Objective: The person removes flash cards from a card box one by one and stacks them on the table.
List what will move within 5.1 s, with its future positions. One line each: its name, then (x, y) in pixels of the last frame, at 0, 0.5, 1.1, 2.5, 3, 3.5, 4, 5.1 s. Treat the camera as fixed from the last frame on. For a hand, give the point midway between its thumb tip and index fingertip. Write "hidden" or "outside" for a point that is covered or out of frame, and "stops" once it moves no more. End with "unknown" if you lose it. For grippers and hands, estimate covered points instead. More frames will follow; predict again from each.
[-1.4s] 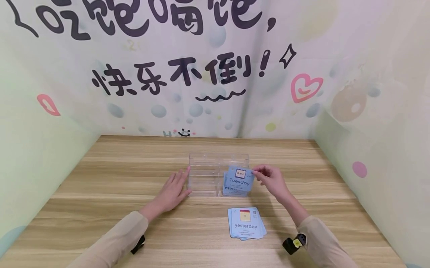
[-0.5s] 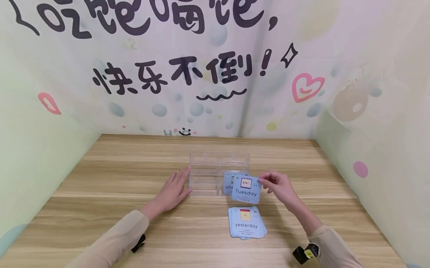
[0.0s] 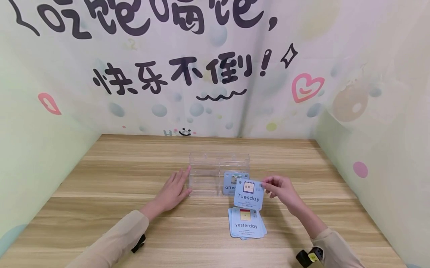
blue Tuesday flash card: (249, 194) (249, 205) (248, 217) (245, 223) stops
right hand: (260, 184) (261, 194) (257, 205) (255, 211) (257, 206) (259, 203) (258, 197) (254, 180)

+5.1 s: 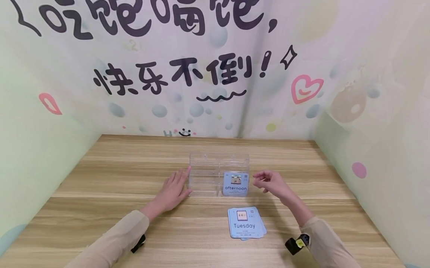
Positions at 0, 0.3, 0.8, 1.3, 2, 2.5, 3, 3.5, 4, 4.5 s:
blue afternoon flash card: (236, 184) (236, 184) (236, 184) (236, 184) (236, 184) (238, 181) (240, 178) (240, 188) (241, 197) (244, 203)
right hand: (253, 180) (250, 178) (248, 176) (245, 177) (244, 177) (247, 173) (251, 171) (252, 179) (251, 187) (253, 193)

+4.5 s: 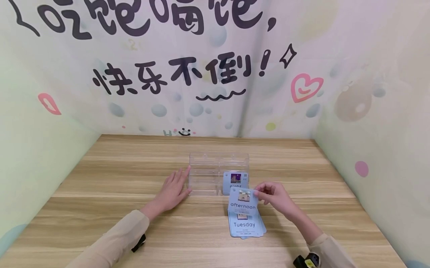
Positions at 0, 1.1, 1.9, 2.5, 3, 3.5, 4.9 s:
blue afternoon flash card: (243, 203) (246, 218) (245, 221) stops
right hand: (252, 193) (254, 207) (251, 209) (250, 210) (252, 209) (255, 205) (249, 183)

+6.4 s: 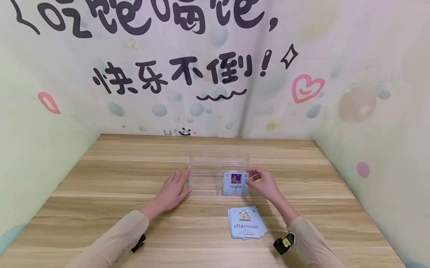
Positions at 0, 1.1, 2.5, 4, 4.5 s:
blue night flash card: (236, 183) (239, 180) (241, 189) (243, 207) (244, 212)
right hand: (245, 177) (251, 174) (253, 182) (254, 198) (255, 202)

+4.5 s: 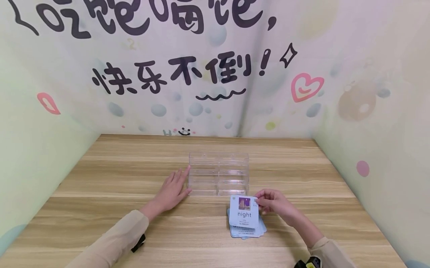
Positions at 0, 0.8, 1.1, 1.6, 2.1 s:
blue night flash card: (244, 211) (245, 219) stops

